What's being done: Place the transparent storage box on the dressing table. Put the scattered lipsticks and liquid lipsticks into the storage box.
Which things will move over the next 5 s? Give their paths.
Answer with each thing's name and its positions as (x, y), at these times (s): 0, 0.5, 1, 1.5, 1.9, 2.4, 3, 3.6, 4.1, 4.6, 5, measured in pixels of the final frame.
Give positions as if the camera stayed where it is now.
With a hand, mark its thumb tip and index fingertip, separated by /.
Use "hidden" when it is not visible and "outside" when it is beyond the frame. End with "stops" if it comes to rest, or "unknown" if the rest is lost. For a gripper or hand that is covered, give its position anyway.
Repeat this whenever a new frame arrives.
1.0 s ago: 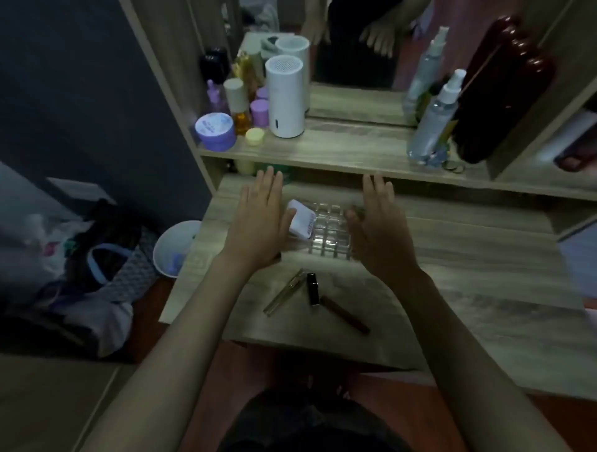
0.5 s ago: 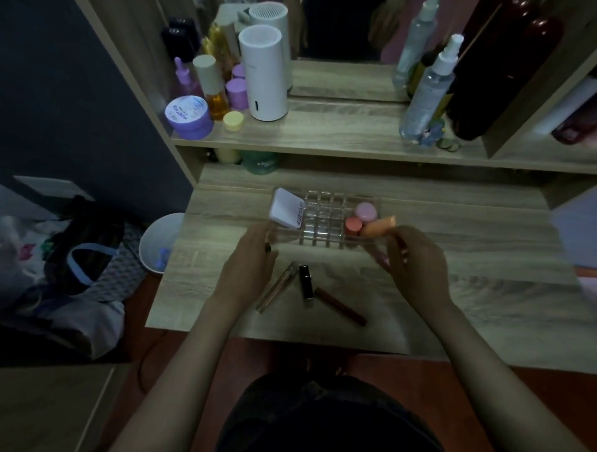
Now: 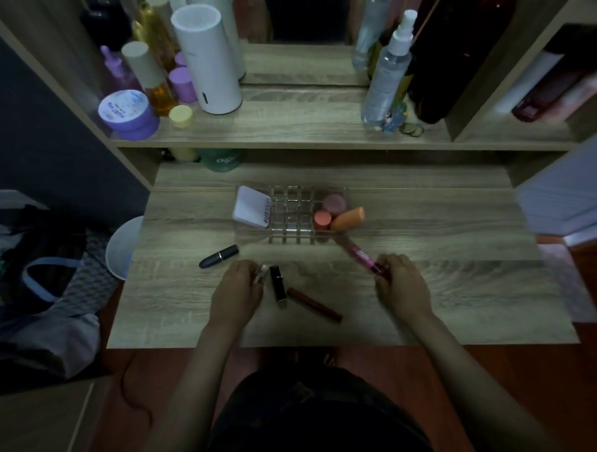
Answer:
clear lip gloss with silver cap: (259, 276) (261, 188) (269, 178) (276, 186) stops
pink liquid lipstick: (364, 258) (326, 196) (296, 189) stops
long red-brown liquid lipstick: (314, 305) (314, 305) (314, 305) (314, 305) (321, 282) (329, 250) (306, 195) (307, 189) stops
square black lipstick: (278, 284) (278, 284) (278, 284) (278, 284) (278, 284) (278, 284) (278, 278) (259, 253) (188, 230) (252, 203) (271, 198)
black bullet-shaped lipstick: (219, 256) (219, 256) (219, 256) (219, 256) (219, 256) (219, 256) (219, 256) (219, 256) (202, 260) (277, 212) (289, 194)
left hand: (259, 283)/(257, 270) (266, 192)/(258, 180) (267, 178)/(268, 165) (272, 187)/(270, 166) (258, 203)/(248, 179) (277, 272)/(264, 249) (283, 279)/(279, 263) (253, 259)/(258, 241) (189, 239)/(178, 225) (259, 206)/(254, 190) (274, 208)/(269, 195)
right hand: (380, 279)/(380, 263) (331, 193)/(332, 181) (300, 181)/(297, 174) (301, 205)/(296, 182) (291, 297)/(287, 267) (320, 246)/(320, 216) (315, 199)/(316, 196) (309, 192)/(308, 182) (216, 265)/(209, 252) (279, 220)/(276, 211) (293, 206)/(291, 191)

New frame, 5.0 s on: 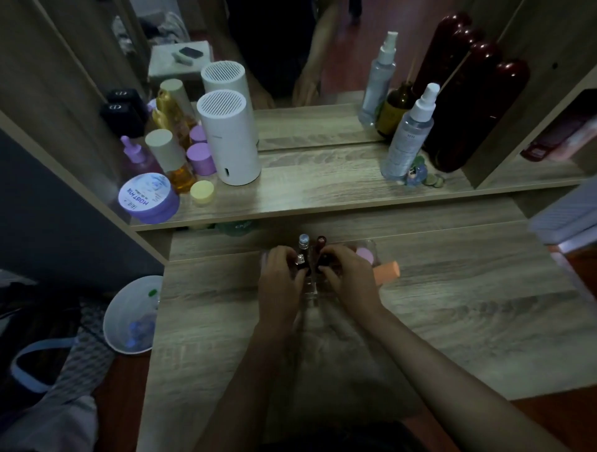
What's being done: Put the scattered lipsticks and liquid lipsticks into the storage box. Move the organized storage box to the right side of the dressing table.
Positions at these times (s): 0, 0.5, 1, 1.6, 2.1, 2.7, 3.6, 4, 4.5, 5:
long red-brown liquid lipstick: (340, 254) (339, 253) (338, 251) (336, 237) (336, 237) (335, 238) stops
left hand: (305, 272)/(299, 260) (306, 274)/(301, 264) (322, 252)/(318, 230) (322, 243)/(322, 229) (310, 251)/(302, 228) (304, 244)/(301, 231) (302, 269)/(302, 256) (302, 272)/(300, 254) (228, 273)/(240, 270) (229, 277)/(261, 280)
right hand: (325, 269)/(321, 253) (321, 272)/(321, 254) (347, 255)/(347, 241) (336, 243)/(335, 232) (322, 247)/(320, 227) (320, 242)/(321, 225) (322, 265)/(319, 254) (324, 265)/(323, 246) (425, 238)/(404, 239) (421, 254)/(376, 269)

